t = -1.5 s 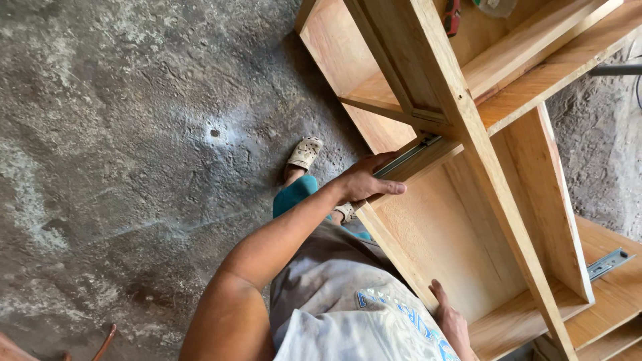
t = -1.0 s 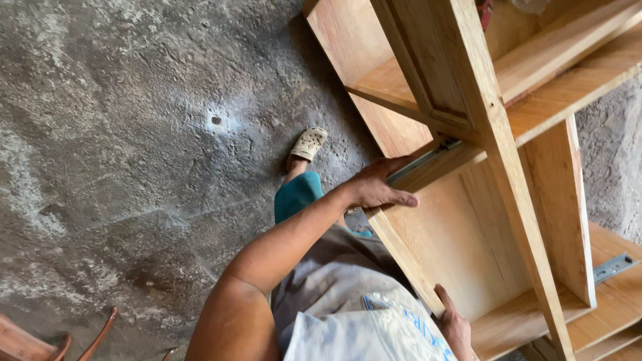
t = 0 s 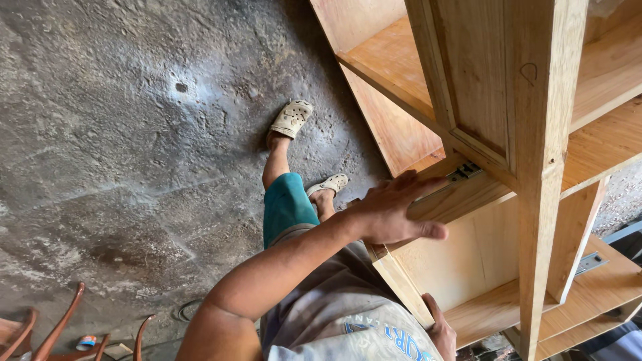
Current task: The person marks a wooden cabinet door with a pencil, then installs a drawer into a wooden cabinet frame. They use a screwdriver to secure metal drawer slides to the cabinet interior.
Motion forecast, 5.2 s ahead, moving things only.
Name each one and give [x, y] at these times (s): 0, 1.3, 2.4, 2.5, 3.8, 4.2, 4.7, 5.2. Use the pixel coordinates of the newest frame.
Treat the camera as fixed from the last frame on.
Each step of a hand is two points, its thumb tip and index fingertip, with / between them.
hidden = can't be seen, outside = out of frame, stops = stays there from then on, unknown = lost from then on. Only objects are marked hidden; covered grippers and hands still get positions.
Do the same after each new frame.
wide wooden drawer: [481, 256] [478, 252] [454, 262] [464, 254] [443, 248] [446, 246] [434, 249] [402, 231]
metal drawer slide: [456, 175] [451, 167] outside stops
left hand: [443, 236]/[440, 173] [426, 231]/[434, 169] [436, 120]/[420, 96] [427, 100]/[411, 79] unknown
right hand: [414, 319]/[430, 294] [408, 325]/[415, 295] [440, 343]/[451, 328] [471, 350]/[478, 344] [450, 261]/[453, 245] [445, 266]/[449, 250] [443, 274]/[447, 258] [423, 281]/[418, 267]

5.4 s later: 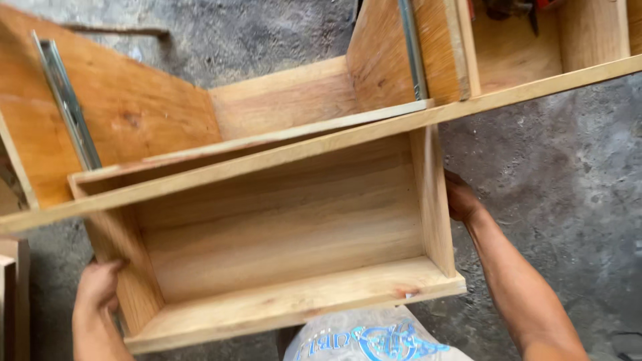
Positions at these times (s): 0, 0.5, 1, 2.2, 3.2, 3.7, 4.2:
wide wooden drawer: [276, 226] [298, 225] [286, 218] [298, 234] [295, 225] [302, 247] [313, 250]
left hand: [127, 259]/[129, 254] [136, 248]/[142, 240] [135, 231]/[163, 224] [133, 251]/[157, 242] [125, 274]/[149, 259] [141, 275]/[165, 263] [171, 273]/[177, 255]
right hand: [435, 173]/[426, 168] [436, 167]/[430, 165] [411, 163]/[405, 169] [449, 163]/[439, 168] [453, 162]/[443, 163] [457, 167]/[451, 172] [469, 179]/[457, 180]

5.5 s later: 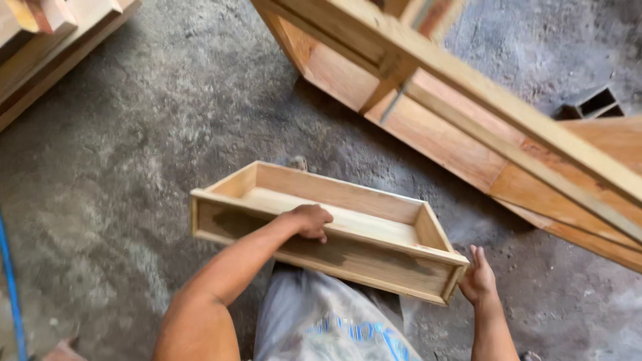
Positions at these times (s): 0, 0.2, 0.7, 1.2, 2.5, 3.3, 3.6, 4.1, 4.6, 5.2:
wide wooden drawer: [331, 231] [292, 191] [244, 132] [250, 111] [252, 97] [321, 96] stops
red and black screwdriver: outside outside outside outside outside [634, 21] [636, 142] outside [579, 216] [471, 252]
small screw: hidden hidden hidden [347, 78] hidden hidden hidden hidden outside hidden
left hand: [324, 246]/[325, 231] [292, 220]/[296, 208] [250, 145]/[260, 136] [266, 118]/[272, 109] [268, 131]/[268, 113] outside [343, 11]/[340, 19] [297, 46]/[296, 46] outside [355, 158]/[360, 158]
right hand: [477, 246]/[464, 242] [413, 225]/[427, 220] [337, 184]/[355, 169] [338, 184]/[343, 171] [394, 7]/outside [609, 58]/outside [617, 170]/outside [620, 189]/outside [554, 238]/[568, 201] [457, 268]/[461, 255]

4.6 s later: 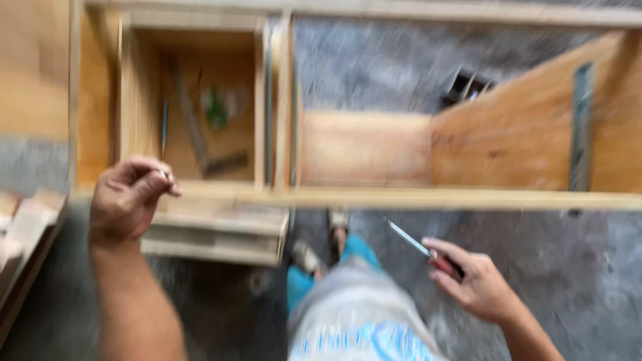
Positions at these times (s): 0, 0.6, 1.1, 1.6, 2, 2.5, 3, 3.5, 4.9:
red and black screwdriver: [434, 257] [419, 287] [444, 299] [362, 239] [353, 235] [364, 241] [370, 252] [372, 251] [397, 262]
metal drawer slide: [297, 125] [297, 125] [297, 125] [297, 125] [297, 125] [297, 125] [297, 125] [297, 125] [310, 186]
small screw: [166, 175] hidden hidden hidden [326, 213] [331, 210] [331, 216] [323, 209] [326, 167]
left hand: [169, 181]/[172, 177] [279, 263]/[283, 261] [308, 254]/[314, 245] [316, 242]/[322, 248] [320, 229]/[325, 229] [328, 227]/[334, 226] [333, 235]/[338, 231] [328, 248]/[326, 239] [319, 217]/[319, 224]
right hand: [433, 277]/[428, 243] [416, 307]/[415, 291] [446, 310]/[437, 299] [372, 248]/[366, 235] [361, 232]/[348, 222] [371, 240]/[362, 225] [375, 248]/[374, 238] [378, 251]/[378, 234] [397, 250]/[405, 248]

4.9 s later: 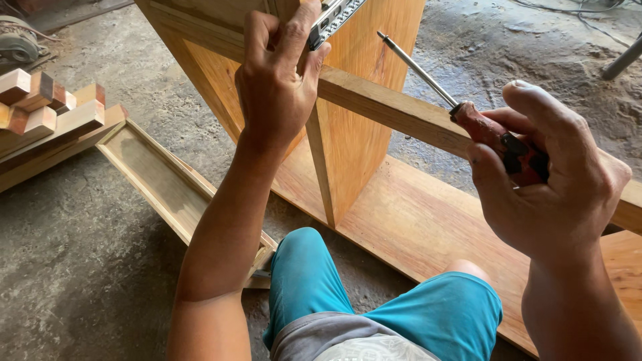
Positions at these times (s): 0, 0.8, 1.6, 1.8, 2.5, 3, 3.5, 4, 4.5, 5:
metal drawer slide: [339, 18] [336, 15] [332, 22] [330, 25] [318, 29] [317, 30] [316, 30] [315, 34] [315, 32] [313, 37]
small screw: [380, 35] [375, 46] [386, 45] [384, 46] [375, 52] stops
left hand: [326, 48]/[312, 6] [321, 47]/[296, 26] [334, 35]/[294, 10] [333, 35]/[292, 11] [320, 40]/[284, 16] [322, 40]/[307, 30] [321, 40]/[305, 36] [322, 40]/[309, 43] [321, 41]/[311, 46] [320, 41]/[313, 48]
right hand: [478, 131]/[513, 89] [478, 144]/[515, 98] [490, 160]/[541, 108] [489, 158]/[540, 105] [482, 157]/[529, 98] [481, 161]/[532, 102] [480, 163]/[532, 105] [482, 165]/[534, 103] [484, 169]/[534, 106] [486, 170]/[534, 109]

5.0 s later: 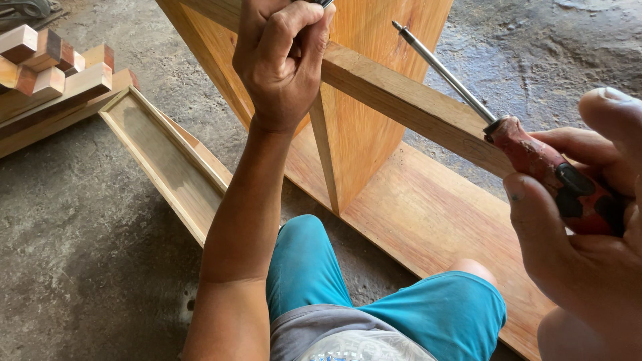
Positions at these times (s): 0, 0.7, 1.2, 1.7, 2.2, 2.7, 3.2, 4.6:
red and black screwdriver: [514, 140] [507, 129] [471, 45] [469, 47] [462, 45] [460, 48] [459, 48] [466, 33]
metal drawer slide: [324, 3] outside outside outside outside outside outside outside
small screw: [396, 25] [379, 38] outside hidden hidden hidden hidden hidden
left hand: [331, 8]/[321, 17] [336, 6]/[326, 14] [336, 9]/[322, 12] [336, 10]/[323, 13] [339, 13]/[326, 16] [341, 13]/[329, 17] stops
right hand: [522, 185]/[602, 116] [519, 158]/[584, 89] [487, 70]/[503, 21] [494, 71]/[509, 34] [490, 73]/[509, 34] [485, 74]/[508, 35] [491, 76]/[502, 35] [478, 51]/[488, 19]

